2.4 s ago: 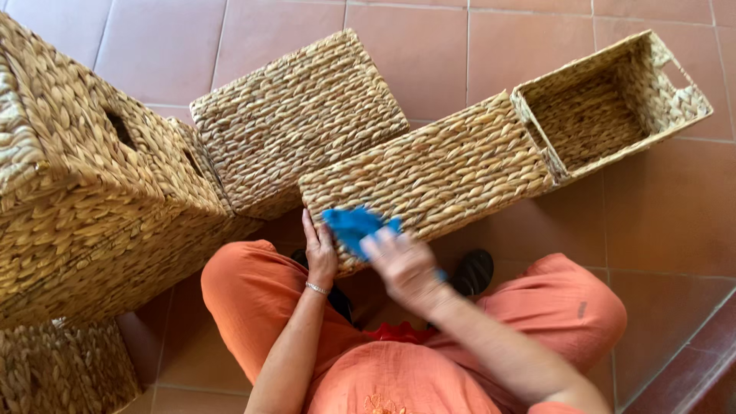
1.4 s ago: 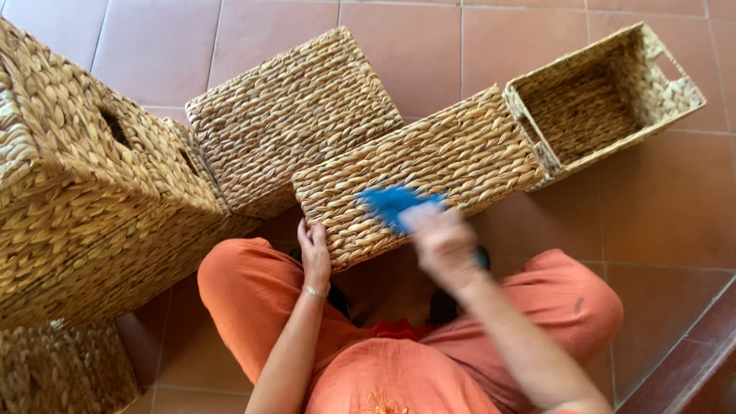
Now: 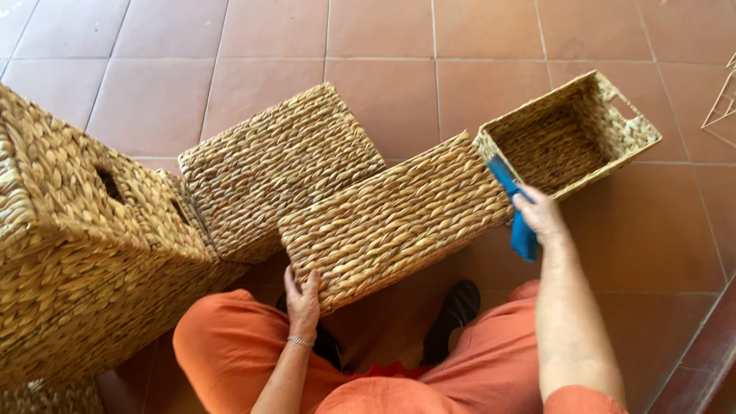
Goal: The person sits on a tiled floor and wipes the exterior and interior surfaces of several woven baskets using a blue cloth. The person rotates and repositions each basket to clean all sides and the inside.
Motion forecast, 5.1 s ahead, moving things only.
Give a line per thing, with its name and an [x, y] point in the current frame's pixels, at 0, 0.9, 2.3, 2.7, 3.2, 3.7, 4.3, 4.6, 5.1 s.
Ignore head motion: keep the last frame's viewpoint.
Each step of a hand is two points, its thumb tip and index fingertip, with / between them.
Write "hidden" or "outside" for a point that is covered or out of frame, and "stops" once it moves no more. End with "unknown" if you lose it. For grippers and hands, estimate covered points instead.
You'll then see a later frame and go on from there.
blue cloth: [515, 207] [468, 227] [505, 202] [341, 249] [430, 180] [422, 169] [338, 261] [483, 195] [347, 271]
large woven basket: [393, 221] [446, 218] [393, 260] [410, 258] [402, 264] [402, 260] [416, 245] [396, 252] [420, 236]
left hand: [313, 272]/[300, 261] [329, 267]/[337, 266] [341, 298]/[317, 259] [367, 326]/[319, 269] [389, 343]/[340, 285] [385, 329]/[338, 284] [382, 323]/[320, 265] [384, 321]/[327, 272] [383, 318]/[327, 266]
right hand: [515, 195]/[516, 185] [464, 265]/[478, 237] [483, 227]/[489, 204] [350, 282]/[345, 256] [414, 207]/[422, 189] [425, 190]/[423, 175] [335, 307]/[332, 275] [484, 225]/[489, 203] [352, 316]/[350, 286]

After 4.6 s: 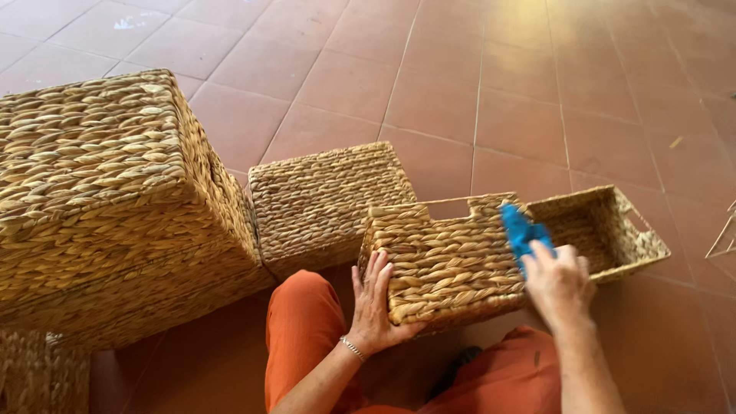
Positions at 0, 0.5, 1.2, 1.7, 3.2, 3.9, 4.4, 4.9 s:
blue cloth: [524, 236] [413, 263] [436, 265] [553, 265] [483, 224] [473, 298] [474, 314] [451, 211]
large woven basket: [449, 262] [469, 256] [464, 253] [454, 250] [425, 252] [412, 226] [427, 207] [441, 205]
left hand: [423, 321]/[389, 265] [421, 320]/[386, 262] [415, 310]/[382, 259] [419, 309]/[393, 262] [339, 220]/[344, 237] [339, 206]/[336, 195] [386, 231]/[370, 198] [371, 210]/[361, 192]
right hand: [521, 260]/[527, 244] [407, 303]/[415, 275] [432, 300]/[441, 280] [555, 283]/[574, 271] [466, 254]/[481, 233] [480, 288]/[488, 286] [491, 292]/[484, 292] [435, 227]/[447, 217]

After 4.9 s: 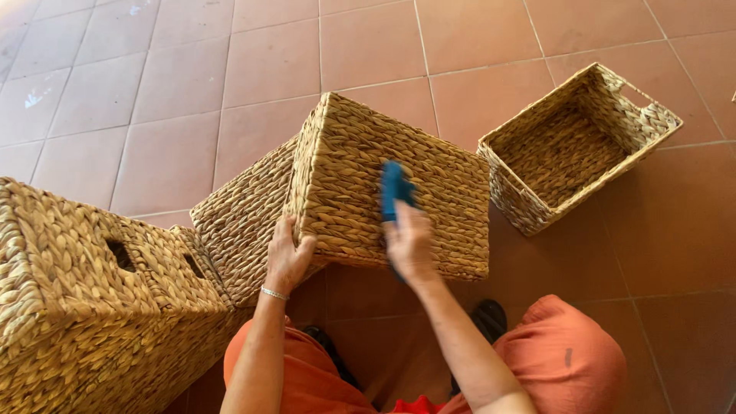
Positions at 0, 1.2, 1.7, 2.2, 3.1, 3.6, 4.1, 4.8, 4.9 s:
blue cloth: [396, 195] [404, 136] [417, 188] [448, 217] [457, 231] [331, 160] [480, 187] [380, 131] [428, 146]
large woven basket: [385, 190] [380, 173] [384, 177] [381, 168] [380, 171] [389, 178] [378, 170] stops
left hand: [310, 233]/[294, 216] [308, 205]/[292, 185] [301, 201]/[288, 183] [298, 198]/[285, 181] [304, 202]/[288, 186] stops
right hand: [386, 221]/[393, 204] [405, 152]/[406, 133] [405, 212]/[413, 194] [445, 237]/[448, 223] [455, 245]/[464, 230] [327, 198]/[326, 171] [478, 188]/[490, 177] [381, 150]/[383, 129] [429, 164]/[437, 148]

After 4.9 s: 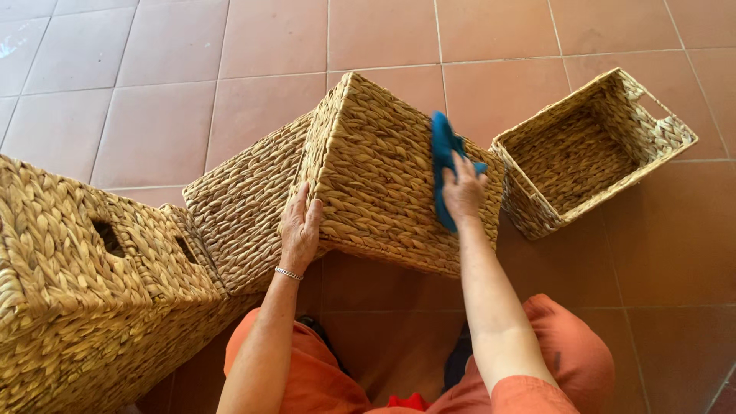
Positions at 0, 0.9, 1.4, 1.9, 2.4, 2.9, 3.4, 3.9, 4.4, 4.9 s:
blue cloth: [446, 155] [410, 231] [422, 231] [446, 183] [426, 137] [464, 171] [425, 229] [452, 247] [472, 303] [511, 254]
large woven basket: [400, 178] [399, 193] [398, 196] [399, 188] [399, 179] [392, 181] [400, 195] [396, 203] [406, 194] [392, 146]
left hand: [318, 204]/[304, 185] [314, 207]/[300, 188] [309, 207]/[302, 191] [312, 208]/[304, 189] [312, 204]/[303, 185] [323, 209]/[304, 187] [316, 209]/[300, 190] [314, 213]/[296, 190] [335, 213]/[302, 184] [280, 201]/[264, 173]
right hand: [445, 174]/[455, 158] [412, 253]/[419, 232] [412, 248]/[423, 231] [454, 198]/[460, 182] [420, 143]/[431, 128] [462, 183]/[474, 164] [416, 246]/[425, 229] [454, 269]/[461, 249] [498, 271]/[490, 266] [538, 215]/[533, 208]

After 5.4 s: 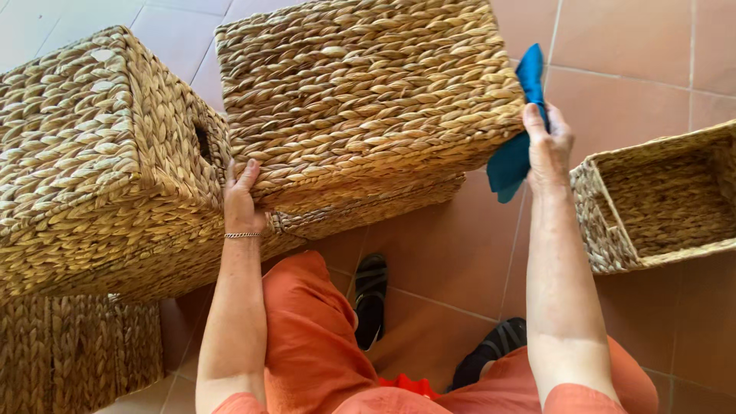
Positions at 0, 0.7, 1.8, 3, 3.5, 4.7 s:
blue cloth: [517, 132] [498, 152] [604, 241] outside outside [633, 295]
large woven basket: [370, 98] [355, 110] [355, 133] stops
small woven basket: [661, 201] [661, 201] [659, 208] [656, 298] [648, 293] [672, 297]
left hand: [252, 164]/[237, 156] [269, 174]/[252, 156] [342, 168]/[334, 142] [611, 320]/[579, 280] [620, 219]/[605, 218] [606, 244]/[600, 241]
right hand: [531, 106]/[529, 100] [494, 130]/[498, 124] [601, 226]/[621, 220] outside outside [603, 321]/[626, 300]

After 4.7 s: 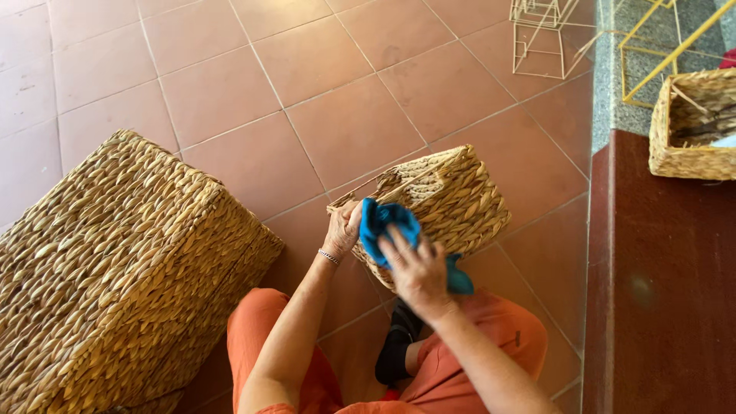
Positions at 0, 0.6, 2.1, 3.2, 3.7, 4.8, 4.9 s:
blue cloth: [391, 230] [384, 233] [377, 200] [448, 177] [347, 243] [416, 229] [408, 232]
small woven basket: [431, 209] [422, 212] [403, 210] [389, 207] [393, 186] [321, 243] [319, 244]
left hand: [365, 209]/[367, 208] [364, 200]/[366, 204] [362, 209]/[364, 222] [338, 194]/[342, 217] [311, 189]/[319, 208] [276, 277]/[287, 271] [269, 281]/[276, 272]
right hand: [394, 261]/[387, 237] [382, 266]/[379, 244] [374, 237]/[373, 212] [451, 191]/[452, 176] [360, 271]/[350, 252] [411, 225]/[415, 213] [402, 230]/[407, 215]

